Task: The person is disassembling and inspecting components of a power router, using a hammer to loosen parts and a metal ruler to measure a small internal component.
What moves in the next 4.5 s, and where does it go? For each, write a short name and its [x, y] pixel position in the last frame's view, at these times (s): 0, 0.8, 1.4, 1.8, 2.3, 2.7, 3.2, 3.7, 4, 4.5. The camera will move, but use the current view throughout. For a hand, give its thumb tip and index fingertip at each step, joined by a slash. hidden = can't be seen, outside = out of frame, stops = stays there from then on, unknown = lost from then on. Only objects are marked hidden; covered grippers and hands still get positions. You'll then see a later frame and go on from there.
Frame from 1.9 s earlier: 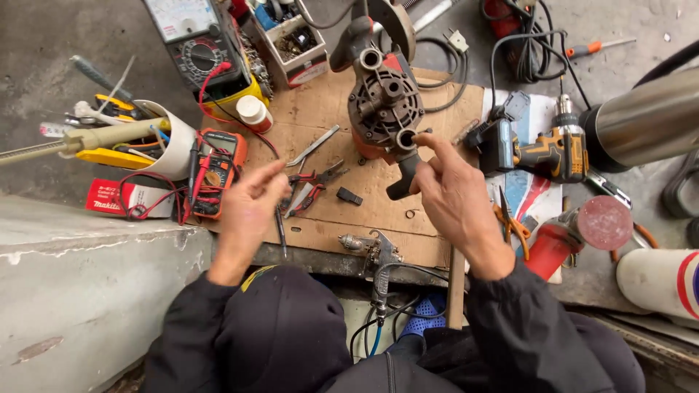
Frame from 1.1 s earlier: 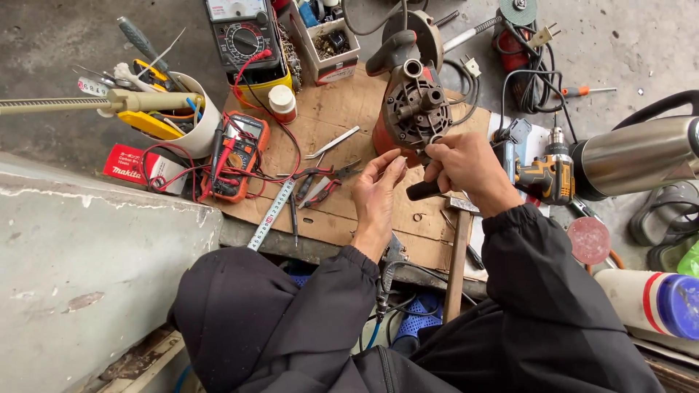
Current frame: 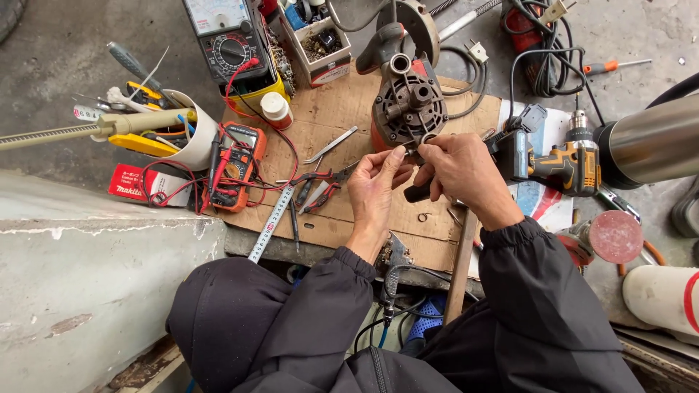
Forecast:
left hand: [400, 151]/[394, 153] [399, 148]/[400, 161] [405, 152]/[404, 160] [406, 154]/[398, 152] [406, 151]/[403, 160] [408, 152]/[407, 165] [411, 150]/[398, 155] [406, 151]/[403, 165] [408, 155]/[397, 150] [407, 158]/[398, 156]
right hand: [426, 151]/[421, 150] [431, 149]/[419, 158] [433, 146]/[421, 156] [432, 145]/[422, 157] [432, 142]/[423, 160] [430, 149]/[419, 161] [426, 150]/[415, 166] [427, 148]/[414, 165] [428, 146]/[415, 161] [443, 150]/[424, 151]

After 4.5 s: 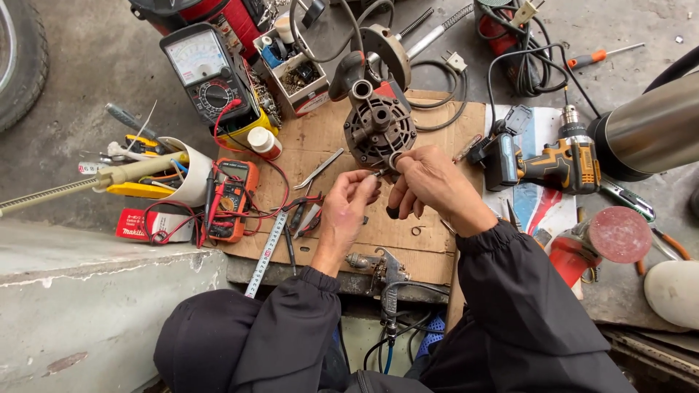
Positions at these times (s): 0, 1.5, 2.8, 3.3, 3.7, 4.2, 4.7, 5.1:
left hand: [375, 179]/[370, 176] [375, 181]/[370, 176] [365, 172]/[378, 190] [376, 176]/[382, 190] [370, 174]/[381, 191] [378, 183]/[377, 179] [375, 177]/[379, 185] [373, 175]/[380, 186]
right hand: [402, 169]/[391, 170] [402, 176]/[384, 183] [403, 173]/[384, 179] [403, 172]/[391, 169] stops

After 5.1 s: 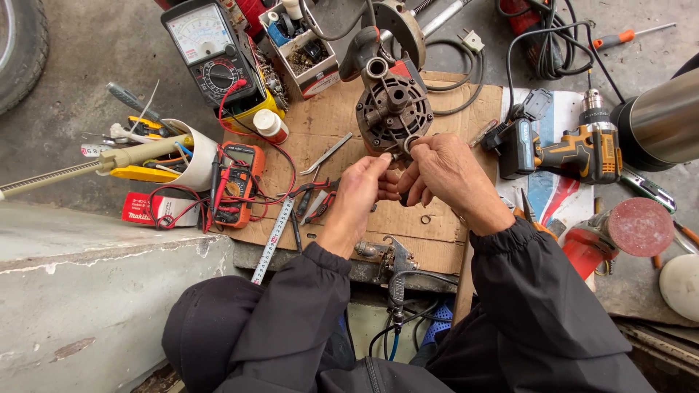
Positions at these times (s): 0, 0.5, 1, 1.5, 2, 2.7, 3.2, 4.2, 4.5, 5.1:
left hand: [386, 155]/[394, 167] [391, 161]/[391, 160] [389, 158]/[393, 167] [392, 158]/[396, 166] [388, 157]/[391, 163] [390, 161]/[390, 163] [390, 165]/[390, 169] stops
right hand: [419, 156]/[405, 153] [422, 157]/[403, 155] [421, 156]/[402, 156] [423, 159]/[408, 157] [425, 150]/[408, 150] [411, 182]/[427, 166] [422, 170]/[448, 143] [407, 151]/[411, 147] [407, 151]/[409, 146] [410, 158]/[415, 135]

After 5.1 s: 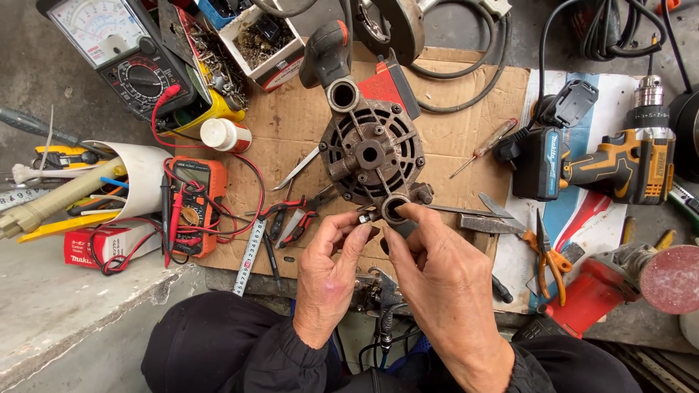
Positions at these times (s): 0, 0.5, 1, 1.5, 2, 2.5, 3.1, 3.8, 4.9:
power router body: [371, 151] [372, 147] [369, 147] [371, 143] [377, 155] [376, 160] [373, 158] [375, 163] [376, 164]
small metal bolt with nut: [366, 216] [367, 214] [364, 215] [369, 212] [380, 228] hidden hidden [377, 232] [374, 214]
left hand: [366, 235]/[365, 219] [367, 233]/[365, 218] [367, 232]/[362, 216] [358, 220]/[369, 228] [372, 235]/[374, 243] [375, 227]/[371, 230] [372, 239]/[366, 229] [365, 238]/[375, 239] [370, 225]/[368, 227]
right hand: [392, 239]/[400, 208] [388, 228]/[403, 214] [390, 224]/[397, 212] [397, 229]/[400, 215] [402, 258]/[391, 236] [400, 263]/[389, 245] [396, 261]/[386, 236] [401, 269]/[387, 252] [399, 273]/[388, 251]

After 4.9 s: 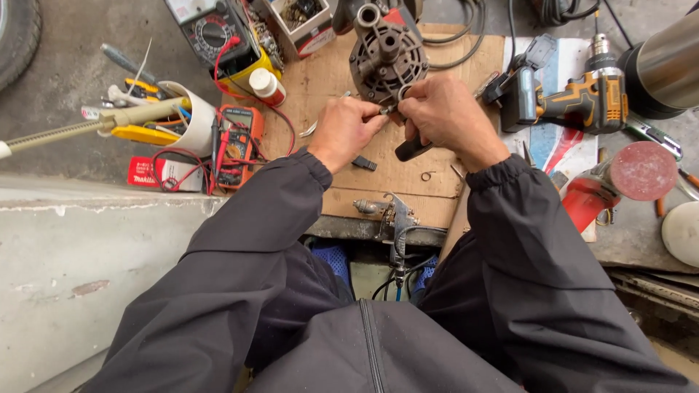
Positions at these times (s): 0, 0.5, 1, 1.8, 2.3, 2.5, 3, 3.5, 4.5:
power router body: [388, 61] [386, 63] [382, 65] [373, 63] [377, 67] [388, 76] stops
clear screwdriver with red cap: [486, 84] [486, 84] [486, 84] [486, 84] [486, 84] [483, 89] [477, 101] [465, 100] [484, 56]
small metal bolt with nut: [387, 109] [389, 112] [384, 111] [376, 110] [376, 114] [380, 111] [386, 115] [379, 122] [386, 123]
left hand: [384, 120]/[382, 124] [381, 115]/[383, 130] [379, 121]/[373, 119] [370, 110]/[371, 119] [372, 121]/[367, 121] [380, 122]/[373, 113] [380, 110]/[384, 126] [383, 124]/[372, 127] [381, 116]/[384, 142]
right hand: [408, 110]/[399, 110] [402, 110]/[397, 127] [399, 113]/[396, 131] [394, 109]/[394, 128] [401, 102]/[398, 121] [467, 64]/[452, 64] [457, 118]/[469, 126] [457, 127]/[460, 127] [448, 79]/[482, 56]

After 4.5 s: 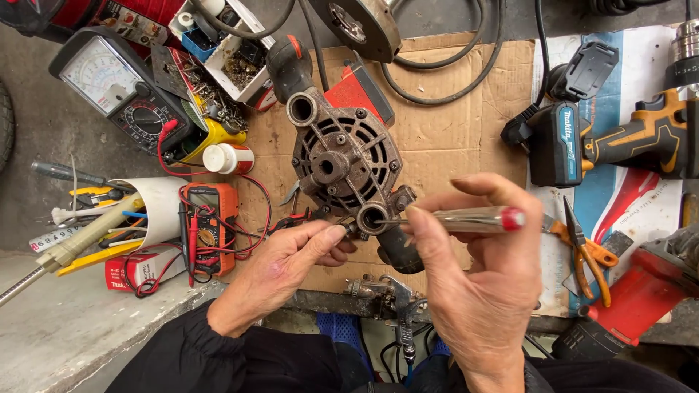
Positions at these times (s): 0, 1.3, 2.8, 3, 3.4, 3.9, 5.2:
clear screwdriver with red cap: [459, 221] [437, 213] [423, 224] [415, 249] [391, 288] [380, 296] [376, 293]
small metal bolt with nut: [348, 228] [340, 233] [346, 232] [341, 243] [342, 250] [337, 248] [334, 253]
left hand: [335, 232]/[352, 251] [339, 246]/[338, 236] [343, 248]/[349, 239] [330, 253]/[355, 260] [330, 271]/[337, 240] [317, 264]/[334, 236] [311, 264]/[346, 252]
right hand: [409, 223]/[466, 181] [404, 225]/[424, 191] [392, 232]/[408, 217] [390, 252]/[403, 231] [370, 272]/[380, 251] [364, 275]/[376, 256] [359, 273]/[376, 252]

